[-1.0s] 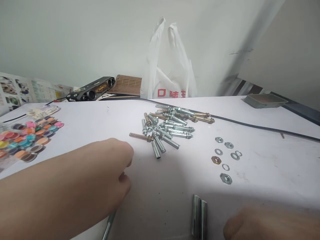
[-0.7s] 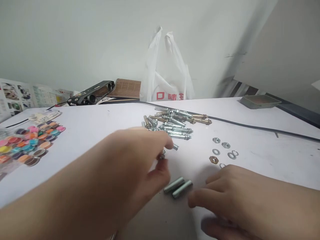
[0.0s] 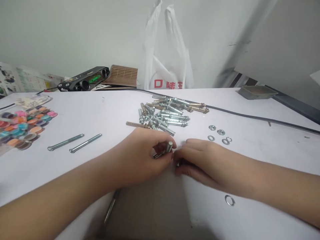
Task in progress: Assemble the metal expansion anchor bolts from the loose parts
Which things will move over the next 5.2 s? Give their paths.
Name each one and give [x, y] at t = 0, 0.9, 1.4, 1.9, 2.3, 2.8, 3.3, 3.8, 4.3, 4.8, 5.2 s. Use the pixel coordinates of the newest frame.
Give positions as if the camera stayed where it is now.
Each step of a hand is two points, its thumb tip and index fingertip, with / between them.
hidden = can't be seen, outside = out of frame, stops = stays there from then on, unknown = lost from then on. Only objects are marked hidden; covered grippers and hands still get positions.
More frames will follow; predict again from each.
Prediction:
silver threaded bolt: [164, 150] [171, 141] [168, 134] [167, 134] [167, 135] stops
silver threaded bolt: [86, 143] [93, 159] hidden hidden hidden hidden hidden hidden hidden hidden hidden
silver expansion sleeve: [178, 163] [175, 129] [169, 130] [165, 132] [166, 133] stops
flat silver washer: [226, 141] [226, 141] [226, 141] [226, 141] [226, 142] [191, 129] [168, 136] stops
thin spring washer: [216, 151] [216, 151] [216, 151] [216, 151] [216, 151] [216, 151] [216, 151] [216, 151] [209, 139] [170, 133] [169, 135]
left hand: [170, 154]/[174, 155] [174, 145]/[162, 150] [170, 140]/[164, 141] [172, 140]/[168, 139] [171, 143]/[164, 145] [171, 145]/[165, 143] [171, 144]/[161, 145] [170, 143]/[158, 146] [171, 143]/[163, 144] [170, 144]/[162, 145] [171, 145]/[165, 143]
right hand: [179, 168]/[177, 166] [172, 117]/[172, 131] [203, 127]/[214, 133] [223, 127]/[246, 122] [225, 142]/[228, 137] [193, 134]/[217, 139] [179, 123]/[201, 133] [212, 137]/[221, 138] [206, 138]/[215, 143] [172, 132]/[189, 139] [208, 126]/[221, 125]

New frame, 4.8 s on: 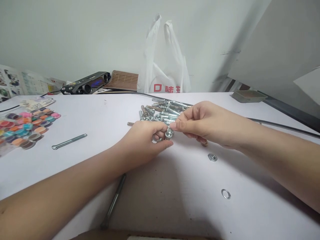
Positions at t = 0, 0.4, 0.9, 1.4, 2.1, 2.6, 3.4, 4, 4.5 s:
silver expansion sleeve: [167, 135] [167, 136] [167, 136] [166, 136] [167, 135] [167, 137] [166, 136] [166, 137] [164, 140]
silver hex nut: [209, 128] [209, 128] [175, 128] [169, 129] [169, 129] [169, 132] [167, 132] [167, 133] [174, 132]
left hand: [170, 141]/[162, 142] [170, 142]/[165, 141] [170, 141]/[162, 143] [170, 141]/[163, 144] [170, 140]/[163, 144] [171, 143]/[158, 144] [172, 142]/[157, 144] [173, 144]/[160, 145] [169, 145]/[163, 149]
right hand: [172, 129]/[187, 136] [205, 125]/[217, 125] [179, 133]/[181, 132] [170, 137]/[167, 133] [172, 140]/[167, 131] [178, 133]/[172, 121] [175, 137]/[166, 121] [183, 134]/[180, 136] [176, 140]/[173, 130]

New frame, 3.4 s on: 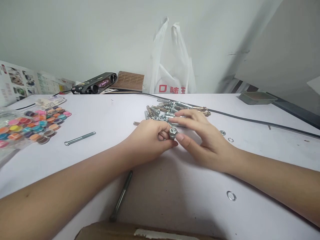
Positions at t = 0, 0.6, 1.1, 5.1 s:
silver hex nut: [173, 132] [172, 133] [180, 132] hidden
left hand: [177, 142]/[162, 143] [178, 144]/[165, 144] [175, 145]/[169, 148] unknown
right hand: [181, 137]/[172, 121] [189, 134]/[186, 136] [181, 139]/[179, 130] unknown

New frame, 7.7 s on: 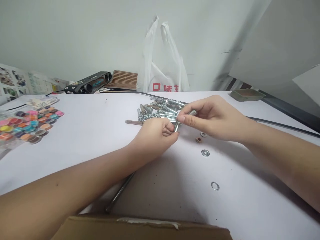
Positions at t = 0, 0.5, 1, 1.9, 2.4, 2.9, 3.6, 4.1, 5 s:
silver expansion sleeve: [187, 117] [181, 117] [176, 126] [175, 128] stops
flat silver washer: [203, 135] [203, 135] [203, 135] [202, 132] [177, 124] [175, 127] stops
thin spring washer: [218, 134] [218, 134] [218, 134] [218, 134] [218, 134] [218, 134] [196, 120] [175, 127] [176, 128]
silver hex nut: [211, 127] [211, 127] [211, 127] [211, 127] [211, 127] [211, 127] [211, 127] [199, 125] [178, 122]
right hand: [180, 121]/[179, 125] [176, 124]/[175, 116] [187, 109]/[189, 115] [202, 133]/[207, 134] [176, 124]/[191, 130] unknown

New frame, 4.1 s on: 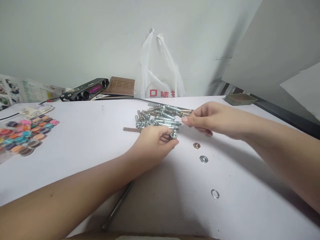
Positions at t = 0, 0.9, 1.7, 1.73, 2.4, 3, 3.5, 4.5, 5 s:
silver hex nut: [198, 132] [176, 130] [176, 132] [175, 132] [173, 131] [174, 135] [177, 135] hidden hidden
left hand: [179, 141]/[167, 145] [178, 141]/[172, 146] [177, 141]/[165, 145] [176, 141]/[164, 145] [178, 144]/[166, 144] [179, 145]/[169, 145] [176, 142]/[162, 144] [153, 110]/[151, 114] [132, 160]/[118, 172]
right hand: [183, 126]/[204, 131] [178, 132]/[175, 131] [178, 138]/[173, 136] [176, 137]/[174, 136] [181, 127]/[181, 136] [203, 106]/[205, 138] [179, 138]/[179, 136] [179, 129]/[182, 136] [158, 146]/[160, 142]

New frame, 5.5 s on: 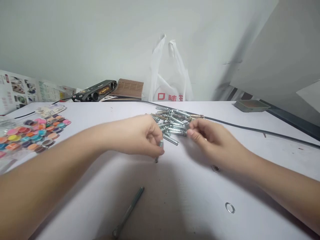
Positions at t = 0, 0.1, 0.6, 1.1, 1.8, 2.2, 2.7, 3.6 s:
silver threaded bolt: [159, 151] [173, 149] [180, 146] [179, 144] [171, 150] [171, 150] [171, 150] hidden
long dark steel bolt: [130, 211] [130, 211] [130, 211] [130, 211] [130, 211] [130, 211] [132, 206] [181, 152]
silver expansion sleeve: [188, 127] [192, 123] [187, 133] [179, 141] [171, 150] stops
silver expansion sleeve: [152, 143] [152, 143] [152, 143] [152, 143] [152, 143] [147, 152] [181, 144] [185, 134]
left hand: [161, 152]/[159, 159] [173, 152]/[170, 157] [182, 153]/[170, 155] [180, 153]/[170, 155] [146, 139]/[134, 146] [142, 155]/[128, 165] [159, 162]/[147, 164] [182, 150]/[178, 152]
right hand: [184, 134]/[187, 139] [190, 127]/[194, 135] [187, 138]/[186, 139] [200, 119]/[195, 120] [182, 144]/[179, 138] [182, 147]/[179, 142] [181, 139]/[182, 145] [184, 138]/[179, 133]

